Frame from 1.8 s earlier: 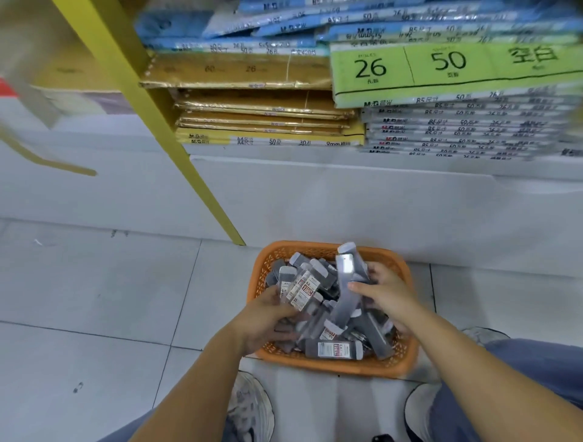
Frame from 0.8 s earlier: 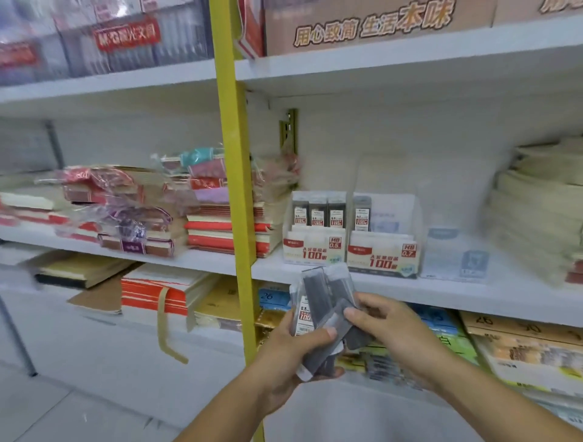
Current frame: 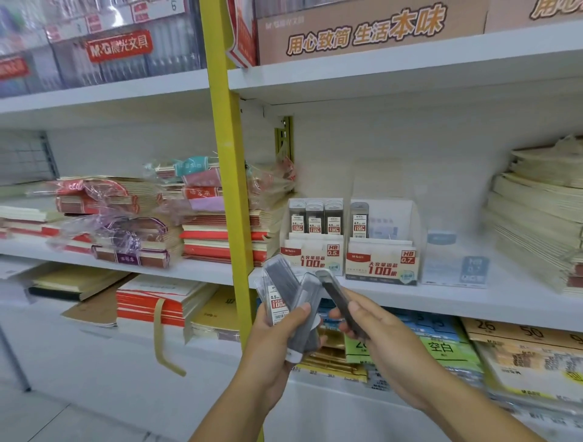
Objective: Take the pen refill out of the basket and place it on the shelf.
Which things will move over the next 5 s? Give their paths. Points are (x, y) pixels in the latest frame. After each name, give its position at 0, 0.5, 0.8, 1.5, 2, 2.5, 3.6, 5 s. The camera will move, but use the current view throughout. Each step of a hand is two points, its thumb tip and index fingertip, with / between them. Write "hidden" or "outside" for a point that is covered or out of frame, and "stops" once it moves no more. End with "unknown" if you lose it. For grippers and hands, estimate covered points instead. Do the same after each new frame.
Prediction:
bunch of pencil lead refill cases: (291, 305) (293, 300) (282, 260) (255, 248) (261, 257) (275, 280) (276, 252) (270, 272)
clear lead refill case: (343, 304) (332, 311) (349, 221) (292, 214) stops
clear lead refill case: (303, 317) (309, 314) (299, 269) (272, 260) (281, 269) (320, 276) (327, 198) (327, 218)
left hand: (311, 311)/(295, 288) (320, 308)/(306, 285) (304, 264)/(288, 246) (273, 254)/(257, 238) (290, 268)/(286, 252) (288, 282)/(291, 275) (284, 249)/(277, 240) (292, 283)/(281, 263)
right hand: (346, 301)/(331, 285) (326, 325)/(343, 255) (351, 223)/(360, 186) (291, 201)/(290, 191) (285, 252)/(284, 234) (331, 249)/(332, 250) (332, 191)/(330, 171) (337, 271)/(342, 261)

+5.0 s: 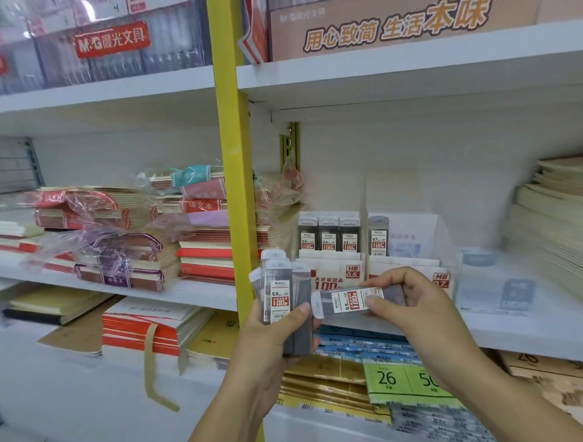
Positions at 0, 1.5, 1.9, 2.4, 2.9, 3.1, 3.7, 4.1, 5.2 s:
bunch of pencil lead refill cases: (283, 299) (276, 285) (293, 305) (296, 298) (263, 285) (265, 285) (291, 305) (290, 305) (273, 298)
clear lead refill case: (357, 300) (304, 237) (304, 237) (304, 237) (304, 237) hidden hidden hidden hidden
clear lead refill case: hidden (294, 291) (337, 304) (344, 288) (306, 206) (304, 230) (304, 235) stops
clear lead refill case: hidden hidden hidden hidden hidden hidden (296, 303) (321, 300) (295, 298)
left hand: (312, 313)/(294, 287) (297, 293)/(289, 275) (319, 323)/(313, 298) (324, 319)/(312, 296) (285, 293)/(280, 287) (284, 293)/(281, 287) (323, 317)/(311, 303) (298, 301)/(310, 293) (299, 305)/(301, 289)
right hand: (363, 298)/(371, 287) (299, 245)/(290, 230) (337, 279)/(337, 268) (357, 273)/(361, 258) (307, 189)/(316, 175) (300, 216)/(303, 203) (295, 285)/(302, 262) (333, 271)/(335, 259) (299, 274)/(293, 249)

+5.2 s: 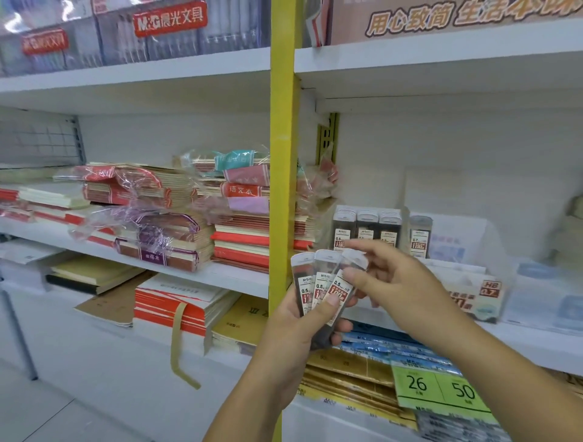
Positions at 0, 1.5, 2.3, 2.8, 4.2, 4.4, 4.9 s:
clear lead refill case: (339, 292) (389, 232) stops
clear lead refill case: hidden (327, 289) (341, 231) stops
clear lead refill case: (304, 283) (305, 278) (307, 287) (342, 278) (366, 231) (366, 236) (373, 237)
left hand: (343, 299)/(343, 283) (327, 280)/(335, 270) (313, 284)/(317, 277) (347, 283)/(352, 277) (360, 293)/(348, 245) (359, 293)/(347, 247) outside/(349, 435)
right hand: (343, 267)/(337, 242) (335, 254)/(326, 241) (339, 210)/(342, 205) (345, 253)/(337, 238) (366, 210)/(363, 207) (369, 216)/(364, 206) (405, 408)/(393, 399)

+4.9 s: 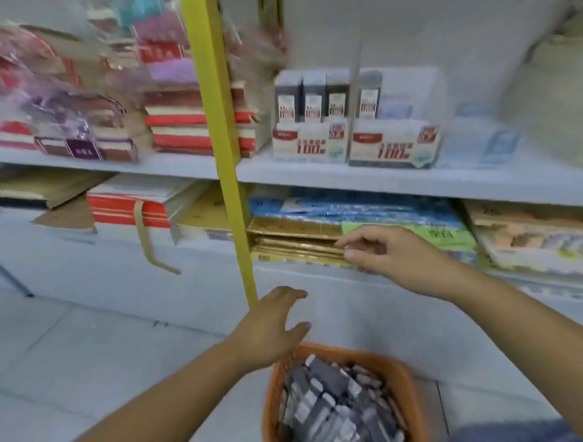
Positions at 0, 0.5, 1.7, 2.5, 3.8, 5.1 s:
handful of grey lead refill cases: hidden hidden (310, 381) (314, 198) (279, 189) (316, 146)
grey-capped lead refill case: hidden hidden hidden hidden (353, 167) (364, 60)
left hand: (309, 317)/(306, 287) (317, 435)/(301, 406) (324, 392)/(321, 391) (328, 199)/(336, 196) (296, 181)/(283, 172) (344, 138)/(333, 131)
right hand: (343, 251)/(334, 246) (367, 441)/(377, 403) (358, 372)/(360, 358) (314, 192)/(320, 155) (362, 163)/(363, 151) (340, 117)/(336, 75)

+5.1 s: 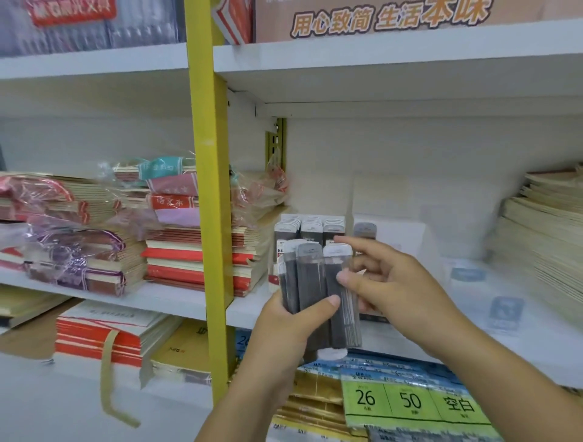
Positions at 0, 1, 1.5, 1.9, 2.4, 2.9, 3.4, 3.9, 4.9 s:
handful of grey lead refill cases: (312, 296) (299, 287) (245, 286) (249, 299) (265, 308) (242, 285) (252, 288) (243, 284) (270, 302)
clear lead refill case: (343, 293) (372, 273) (312, 235) (309, 244) stops
clear lead refill case: hidden hidden hidden hidden (319, 288) (307, 300) (333, 235) (285, 233) (284, 241)
left hand: (341, 294)/(329, 279) (332, 286)/(317, 277) (274, 287)/(270, 274) (277, 296)/(279, 289) (299, 317)/(294, 307) (276, 288)/(262, 277) (288, 287)/(275, 270) (266, 283)/(263, 281) (312, 319)/(297, 295)
right hand: (336, 271)/(331, 233) (383, 237)/(375, 212) (312, 216)/(311, 204) (308, 235)/(300, 224) (331, 262)/(325, 253) (314, 327)/(302, 280) (335, 226)/(340, 192) (284, 223)/(285, 199) (322, 263)/(318, 244)

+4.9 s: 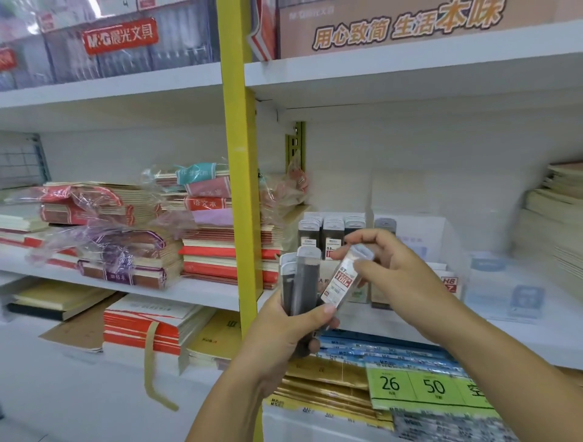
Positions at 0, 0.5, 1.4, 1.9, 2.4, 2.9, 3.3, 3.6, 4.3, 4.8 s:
handful of grey lead refill cases: (300, 292) (290, 286) (329, 283) (336, 291) (309, 276) (300, 286) (317, 290) hidden hidden hidden
grey-capped lead refill case: (344, 279) (367, 239) (385, 236) (385, 236) (385, 236) (385, 236) (385, 236) (385, 236) hidden hidden
clear lead refill case: hidden hidden (342, 274) (383, 283) (379, 220) (356, 242) (356, 234) (356, 234) (356, 234) hidden
clear lead refill case: hidden hidden hidden hidden hidden (306, 294) (330, 296) (349, 283) (360, 251) (354, 242)
clear lead refill case: hidden hidden hidden hidden hidden (290, 273) (313, 278) (322, 292) (307, 283) (299, 277)
left hand: (340, 305)/(324, 286) (325, 293)/(309, 277) (345, 279)/(350, 276) (371, 298)/(364, 288) (323, 270)/(326, 288) (307, 279)/(316, 268) (337, 280)/(344, 271) (352, 290)/(357, 297) (329, 278)/(329, 273) (304, 271)/(313, 268)
right hand: (347, 256)/(343, 238) (379, 225)/(381, 202) (390, 219)/(381, 205) (386, 250)/(385, 240) (391, 200)/(393, 188) (354, 220)/(353, 216) (346, 260)/(336, 244) (359, 259)/(352, 253) (379, 231)/(384, 208) (353, 220)/(351, 216)

